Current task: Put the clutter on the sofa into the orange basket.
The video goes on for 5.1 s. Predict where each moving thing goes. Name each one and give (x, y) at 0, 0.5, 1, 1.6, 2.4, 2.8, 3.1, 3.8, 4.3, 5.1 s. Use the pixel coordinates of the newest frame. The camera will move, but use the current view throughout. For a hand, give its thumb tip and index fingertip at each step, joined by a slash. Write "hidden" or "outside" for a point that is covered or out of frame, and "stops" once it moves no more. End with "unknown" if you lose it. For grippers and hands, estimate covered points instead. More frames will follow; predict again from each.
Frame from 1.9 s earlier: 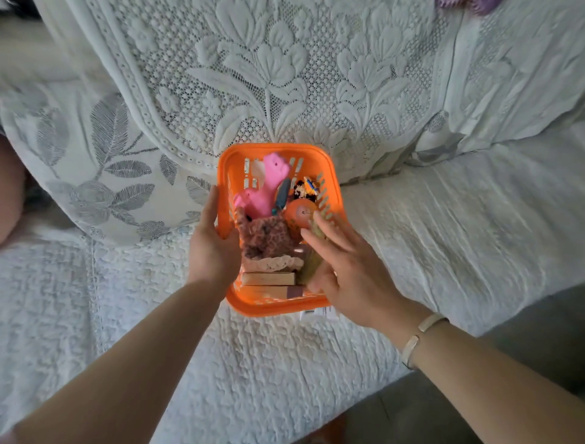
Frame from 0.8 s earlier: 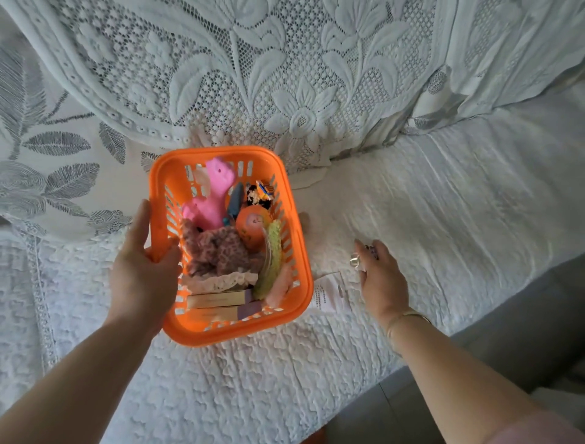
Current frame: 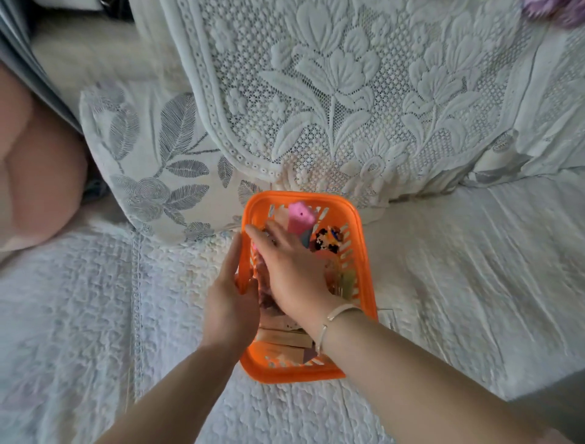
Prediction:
orange plastic basket: (306, 286) (287, 283) (265, 275) (258, 289) (257, 294) (225, 288) (213, 287) (220, 293) (250, 289) (280, 263)
small dark-haired doll keychain: (267, 240) (254, 268) (236, 264) (229, 277) (222, 279) (191, 276) (179, 275) (184, 280) (215, 275) (247, 250)
white packet with barcode: (388, 320) (388, 320) (388, 320) (376, 331) (228, 319) (202, 307) (183, 302) (183, 311) (207, 306) (266, 255)
small pink and blue figurine: hidden hidden hidden (322, 291) (322, 291) (322, 291) (322, 291) (334, 285) (221, 236) (250, 237)
left hand: (249, 279)/(240, 229) (235, 278)/(218, 233) (218, 275)/(199, 230) (210, 286)/(188, 243) (202, 293)/(179, 251) (172, 291)/(148, 252) (159, 294)/(135, 251) (166, 293)/(139, 254) (197, 287)/(175, 247) (230, 265)/(213, 225)
right hand: (271, 260)/(250, 222) (321, 216)/(312, 174) (346, 327)/(361, 280) (399, 346)/(380, 314) (233, 325)/(235, 277) (326, 248)/(322, 203) (320, 301)/(308, 267) (347, 298)/(329, 281) (235, 245)/(219, 231) (341, 269)/(344, 234)

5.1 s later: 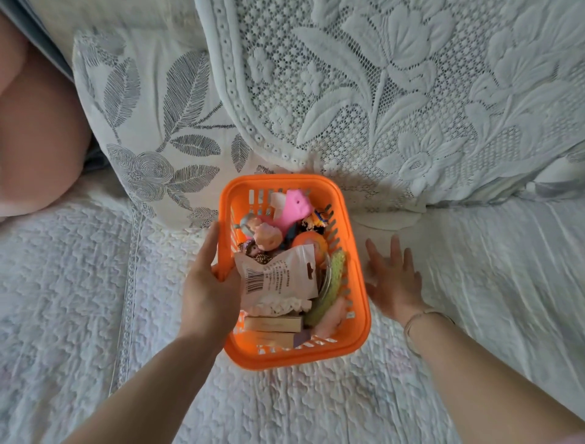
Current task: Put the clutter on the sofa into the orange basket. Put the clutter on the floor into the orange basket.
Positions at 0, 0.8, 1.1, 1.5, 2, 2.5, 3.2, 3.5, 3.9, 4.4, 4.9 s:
orange plastic basket: (292, 271) (303, 282) (316, 290) (337, 286) (341, 296) (344, 295) hidden hidden hidden hidden hidden
small dark-haired doll keychain: (255, 251) (265, 260) (272, 264) (294, 257) (312, 274) (316, 271) hidden hidden hidden hidden hidden
white packet with barcode: (277, 277) (287, 288) (296, 295) (317, 290) (330, 304) (335, 299) hidden hidden hidden hidden hidden
small pink and blue figurine: (261, 233) (270, 237) (281, 239) (300, 232) (309, 253) (310, 251) outside hidden hidden hidden hidden
small clear bag with brown item: hidden (392, 216) (347, 241) (373, 237) (377, 261) (379, 255) hidden hidden hidden hidden hidden
left hand: (234, 266)/(219, 217) (245, 270)/(226, 219) (245, 279)/(232, 222) (267, 268)/(254, 213) (296, 272)/(280, 232) (286, 285)/(291, 224) unknown
right hand: (362, 280)/(370, 240) (404, 230)/(390, 200) (370, 246)/(340, 196) (384, 250)/(404, 208) (388, 285)/(406, 249) (386, 290)/(407, 247) outside unknown

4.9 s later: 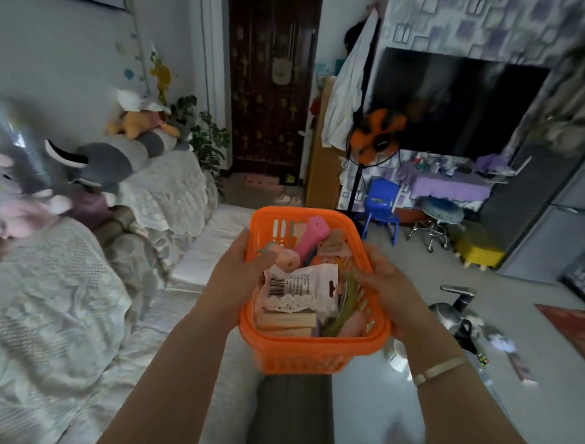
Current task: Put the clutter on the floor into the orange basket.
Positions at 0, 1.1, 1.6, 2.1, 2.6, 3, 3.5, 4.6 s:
orange plastic basket: (313, 286) (350, 171) (389, 175) (396, 171) (427, 176) (473, 169) (514, 178) (499, 264)
white packet with barcode: (300, 288) (344, 172) (384, 175) (393, 171) (424, 176) (468, 169) (510, 178) (496, 263)
small pink and blue figurine: (282, 257) (338, 158) (382, 164) (395, 165) (427, 170) (472, 163) (517, 173) (507, 261)
small clear bag with brown item: (334, 247) (362, 156) (403, 164) (409, 164) (442, 170) (488, 163) (532, 174) (517, 268)
left hand: (280, 246)/(273, 233) (339, 151)/(338, 144) (382, 162)/(384, 155) (397, 159)/(399, 157) (430, 163)/(433, 162) (473, 157)/(478, 153) (517, 168)/(522, 167) (500, 258)/(508, 256)
right hand: (346, 269)/(342, 239) (369, 170)/(368, 156) (406, 176)/(407, 167) (410, 178)/(411, 170) (442, 179)/(449, 172) (488, 172)/(495, 164) (524, 183)/(535, 177) (505, 272)/(523, 271)

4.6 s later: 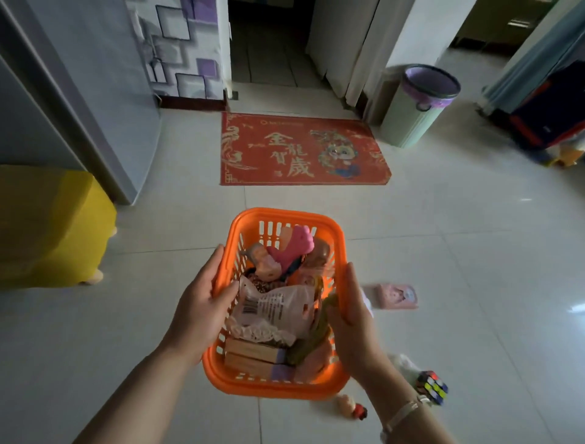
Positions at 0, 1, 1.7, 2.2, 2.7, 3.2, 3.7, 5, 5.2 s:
orange plastic basket: (282, 302) (265, 323) (265, 321) (267, 325) (276, 323) (291, 320) (292, 318) (322, 306) (323, 304)
white packet with barcode: (272, 309) (259, 327) (259, 325) (259, 330) (265, 332) (284, 323) (286, 322) (314, 312) (316, 308)
small pink and blue figurine: (264, 263) (255, 299) (255, 299) (257, 304) hidden hidden hidden hidden hidden
small clear bag with brown item: (316, 256) (286, 297) (287, 295) (291, 295) (295, 295) (308, 292) (310, 290) hidden hidden
beige plush bear: hidden (306, 373) (320, 346) (278, 312) (259, 302) (280, 296) (282, 296) (313, 288) (315, 283)
fluffy purple plush doll: (367, 302) (367, 302) (367, 302) (367, 302) (367, 302) (367, 302) (361, 293) (335, 274) (336, 271)
left hand: (236, 275)/(220, 239) (235, 307)/(231, 285) (236, 309)/(231, 284) (240, 317)/(251, 303) (258, 304)/(256, 295) (259, 310)/(256, 283) (262, 309)/(258, 282) (292, 303)/(289, 274) (292, 300)/(289, 271)
right hand: (328, 302)/(347, 253) (294, 318)/(303, 298) (318, 354)/(321, 324) (283, 300)/(291, 270) (255, 287)/(262, 266) (341, 316)/(354, 291) (359, 315)/(353, 290) (380, 296)/(396, 282) (383, 311)/(398, 284)

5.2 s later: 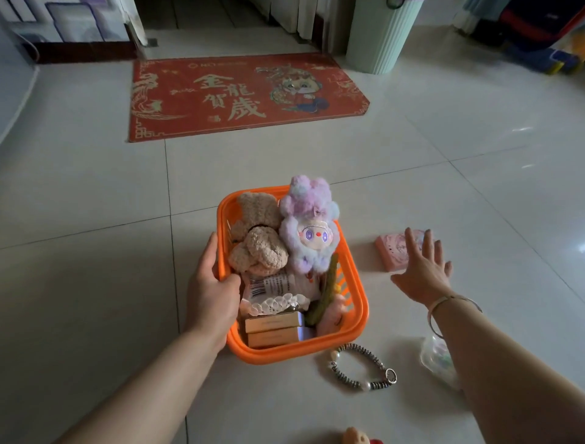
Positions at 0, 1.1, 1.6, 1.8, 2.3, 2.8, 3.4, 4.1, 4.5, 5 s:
orange plastic basket: (291, 276) (291, 273) (280, 294) (284, 293) (281, 295) (273, 296) (255, 303) (258, 299) (269, 295) (269, 294)
beige plush bear: (257, 234) (258, 234) (248, 242) (248, 247) (247, 248) (240, 250) (221, 257) (225, 254) (238, 247) (238, 248)
fluffy purple plush doll: (310, 225) (313, 224) (301, 249) (298, 258) (302, 261) (300, 258) (271, 267) (283, 256) (304, 253) (302, 251)
pink illustrated box: (400, 250) (409, 245) (272, 323) (265, 345) (279, 334) (268, 333) (249, 343) (245, 340) (268, 332) (267, 332)
beaded bracelet with pearls: (362, 367) (362, 367) (362, 367) (362, 367) (362, 367) (362, 367) (397, 308) (250, 317) (282, 306) (281, 306)
small clear plastic case: (440, 361) (440, 361) (440, 361) (440, 361) (440, 361) (440, 361) (440, 361) (440, 361) (440, 361) (440, 323)
left hand: (232, 280)/(220, 229) (234, 277)/(217, 231) (227, 263)/(220, 242) (209, 268)/(212, 250) (235, 272)/(211, 248) (218, 294)/(204, 250) (198, 303)/(188, 260) (207, 303)/(190, 259) (220, 294)/(204, 251) (216, 294)/(205, 251)
right hand: (395, 273)/(410, 228) (393, 266)/(415, 238) (294, 336)/(274, 284) (281, 366)/(254, 311) (378, 310)/(389, 267) (348, 360)/(355, 325) (403, 314)/(408, 306) (261, 336)/(260, 282) (432, 361)/(433, 308) (447, 344)/(438, 288)

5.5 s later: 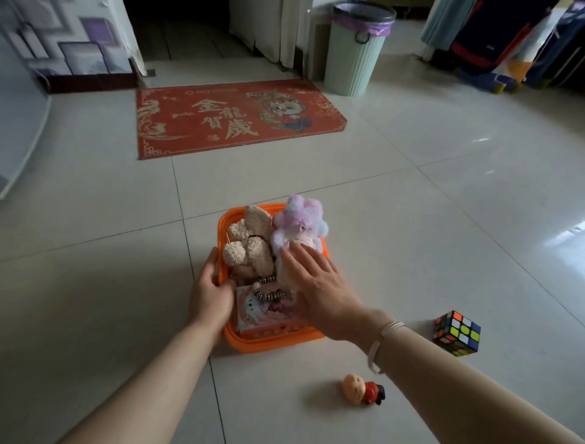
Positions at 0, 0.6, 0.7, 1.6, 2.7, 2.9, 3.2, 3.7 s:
orange plastic basket: (276, 279) (277, 279) (278, 278) (311, 285) (310, 293) stops
beige plush bear: (249, 244) (251, 242) (251, 241) (287, 246) stops
fluffy purple plush doll: (299, 229) (299, 232) (300, 232) (337, 243) (335, 245) stops
pink illustrated box: (272, 308) (276, 308) (277, 307) (307, 316) (291, 337) (306, 333) stops
beaded bracelet with pearls: (271, 289) (277, 287) (278, 286) (312, 294) hidden hidden hidden hidden
small clear plastic case: (289, 271) (308, 273) (309, 272) (346, 284) (328, 295) (324, 298) (332, 297) (333, 298)
Rubik's cube: (457, 333) (457, 333) (457, 333) (438, 264) (282, 296) stops
left hand: (233, 278)/(220, 247) (234, 279)/(223, 246) (235, 278)/(225, 245) (266, 279)/(260, 244) (262, 267)/(269, 256) (267, 271)/(263, 253) (260, 270)/(268, 257) (258, 268)/(269, 259)
right hand: (300, 290)/(283, 243) (378, 282)/(378, 233) (405, 293)/(415, 249) (435, 276)/(442, 238) (276, 317)/(268, 257) (320, 282)/(325, 228) (395, 287)/(399, 249) (342, 399)/(343, 341)

